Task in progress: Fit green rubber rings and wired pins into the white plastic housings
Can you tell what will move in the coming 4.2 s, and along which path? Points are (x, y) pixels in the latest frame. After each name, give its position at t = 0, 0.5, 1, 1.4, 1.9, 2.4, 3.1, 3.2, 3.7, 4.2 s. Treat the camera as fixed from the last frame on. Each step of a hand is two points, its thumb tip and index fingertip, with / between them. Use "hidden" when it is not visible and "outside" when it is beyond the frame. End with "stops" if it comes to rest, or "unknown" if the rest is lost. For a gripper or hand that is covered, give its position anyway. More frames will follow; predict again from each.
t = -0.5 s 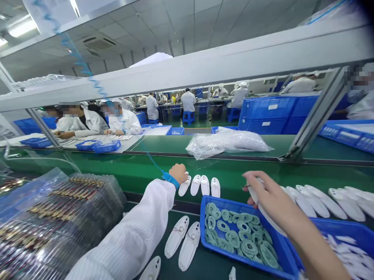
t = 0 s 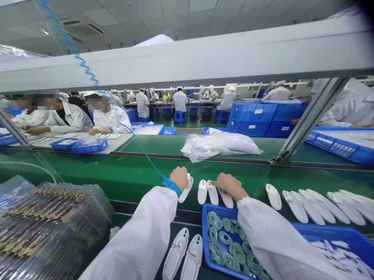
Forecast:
white housing with green ring and nozzle: (226, 198) (243, 195) outside outside (164, 229) (171, 231) (190, 237) (191, 234) (189, 227) (191, 238)
white oval plastic housing: (183, 187) (132, 279) outside outside stops
white oval plastic housing: (186, 190) outside outside outside stops
white oval plastic housing: (213, 193) (227, 190) outside outside (144, 221) (135, 223) stops
white oval plastic housing: (240, 271) outside outside outside (156, 226) (151, 228) (144, 232) stops
left hand: (190, 180)/(186, 174) (142, 250)/(144, 247) outside (150, 257)/(149, 237) (131, 240)/(129, 230) (130, 237)/(136, 224) (196, 210)/(196, 204) (195, 207)/(195, 200) (190, 206)/(192, 195) (195, 211)/(197, 196)
right hand: (215, 184)/(218, 181) (227, 180)/(229, 178) outside outside (147, 204)/(152, 199) unknown

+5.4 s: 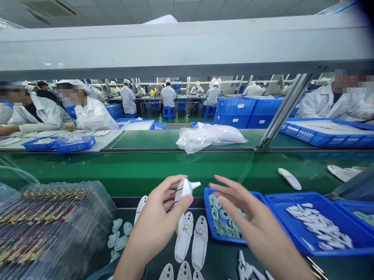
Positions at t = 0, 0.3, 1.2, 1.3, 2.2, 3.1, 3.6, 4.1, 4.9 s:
white housing with green ring and nozzle: (183, 202) (210, 241) (300, 279) outside (203, 166) (229, 176) stops
white oval plastic housing: (140, 210) (140, 210) (140, 210) (140, 210) hidden (136, 224) (138, 214) (144, 227) (144, 227)
white oval plastic housing: (152, 224) (152, 224) (152, 224) (152, 224) hidden (150, 222) (144, 235) (161, 247) (162, 238)
green rubber ring: hidden hidden hidden hidden hidden hidden hidden (337, 254) (265, 251)
left hand: (193, 194)/(192, 180) (223, 207)/(237, 201) (279, 230)/(299, 236) (284, 231)/(301, 235) (178, 167)/(175, 162) (150, 203)/(148, 196) (148, 206)/(145, 195) (177, 225)/(175, 212) outside
right hand: (219, 195)/(213, 181) (242, 221)/(230, 207) (267, 228)/(268, 235) (268, 229)/(268, 238) (328, 193)/(301, 191) outside unknown

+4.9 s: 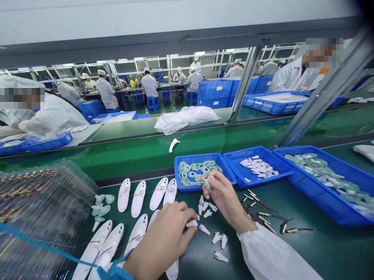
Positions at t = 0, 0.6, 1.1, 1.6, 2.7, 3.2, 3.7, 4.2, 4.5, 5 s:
white oval plastic housing: (170, 193) (170, 193) (170, 193) (170, 193) (170, 193) (171, 195) (174, 191) (171, 176) (164, 167) (162, 166)
green rubber ring: (206, 184) (193, 188) (170, 172) (152, 163) (149, 158) (173, 134) (180, 153) (184, 148) (172, 150) (172, 152)
small white plastic nozzle: (192, 224) (199, 187) (174, 166) (151, 157) hidden hidden hidden hidden hidden hidden
brass pin with red and black wires: hidden hidden (281, 232) hidden (148, 153) (175, 128) (172, 128) (186, 130) (179, 131) (178, 139)
left hand: (197, 227)/(202, 225) (202, 191)/(199, 185) (179, 167)/(174, 160) (148, 157)/(152, 154) (147, 161)/(144, 152) (168, 189)/(172, 182) (169, 202)/(176, 188) (174, 168)/(171, 159) (176, 154)/(168, 155) (174, 156)/(166, 157)
right hand: (206, 176)/(209, 184) (219, 196)/(213, 192) (271, 227)/(266, 223) unknown

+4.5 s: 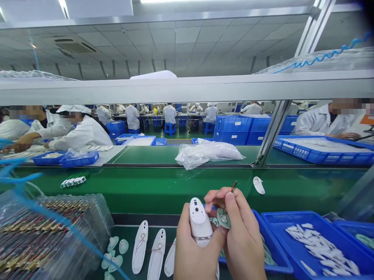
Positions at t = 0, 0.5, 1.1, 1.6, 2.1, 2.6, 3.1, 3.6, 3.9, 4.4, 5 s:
white oval plastic housing: (200, 226) (197, 222) (180, 217) (181, 216) (169, 211) (170, 211) (174, 214) (181, 221) (182, 221) (181, 223) (180, 226)
green rubber ring: (223, 218) (222, 218) (199, 203) (202, 203) (193, 214) (201, 215) (209, 215) (201, 213) (201, 206) (195, 212) (196, 216)
brass pin with red and black wires: (231, 194) (229, 202) (200, 194) (204, 201) (192, 204) (189, 202) (190, 207) (185, 210) (185, 206) (175, 213) (177, 218)
left hand: (226, 221)/(213, 218) (221, 222)/(211, 220) (202, 203)/(196, 206) (204, 211)/(195, 217) (184, 205)/(181, 202) (185, 208)/(183, 203) (185, 215)/(184, 206) (194, 234)/(189, 205) (192, 215)/(191, 200) (188, 220)/(192, 201) (186, 227)/(186, 208)
right hand: (226, 189)/(215, 198) (227, 189)/(220, 198) (203, 197)/(191, 187) (207, 195)/(199, 191) (191, 204)/(191, 208) (190, 204)/(186, 203) (190, 207)/(185, 210) (190, 211)/(201, 206) (198, 207)/(204, 213) (197, 216)/(196, 207) (197, 215)/(196, 208)

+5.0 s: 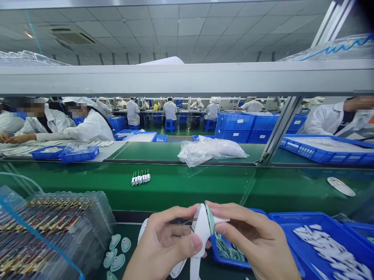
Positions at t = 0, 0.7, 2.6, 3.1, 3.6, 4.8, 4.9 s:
left hand: (200, 234)/(197, 210) (209, 238)/(208, 214) unknown
right hand: (211, 220)/(209, 212) (215, 228)/(215, 226) outside/(349, 197) (304, 215)/(303, 215) (280, 223)/(278, 218) (226, 211)/(220, 211) (226, 208)/(220, 213)

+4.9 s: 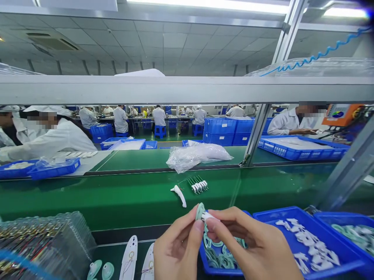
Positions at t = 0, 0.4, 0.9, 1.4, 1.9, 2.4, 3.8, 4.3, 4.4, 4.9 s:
white oval plastic housing: (177, 263) (177, 263) (177, 263) (177, 263) (177, 263) (177, 263) (177, 263) (178, 248) (178, 232) (188, 233)
green rubber ring: (200, 212) (195, 210) (198, 213) (184, 217) (216, 237) (208, 224) (192, 219) (224, 204) (227, 203) (231, 223)
small white plastic nozzle: (208, 217) (201, 213) (206, 217) (176, 220) (204, 236) hidden hidden (230, 210) (236, 210) (237, 228)
brass pin with red and black wires: hidden hidden hidden hidden outside outside (196, 208) (222, 188) (223, 187) (206, 211)
left hand: (206, 218)/(202, 209) (202, 218)/(195, 207) (206, 222)/(205, 208) (189, 219)/(188, 212) (216, 237)/(209, 227) (203, 214)/(207, 208) (188, 205)/(176, 195) (179, 253)/(182, 232) (183, 231)/(181, 214) (185, 215)/(185, 197)
right hand: (208, 217)/(203, 223) (200, 215)/(198, 225) (198, 216)/(201, 223) outside outside outside (191, 208)/(180, 213) (221, 186)/(210, 188) (223, 185)/(213, 192) (208, 206)/(210, 228)

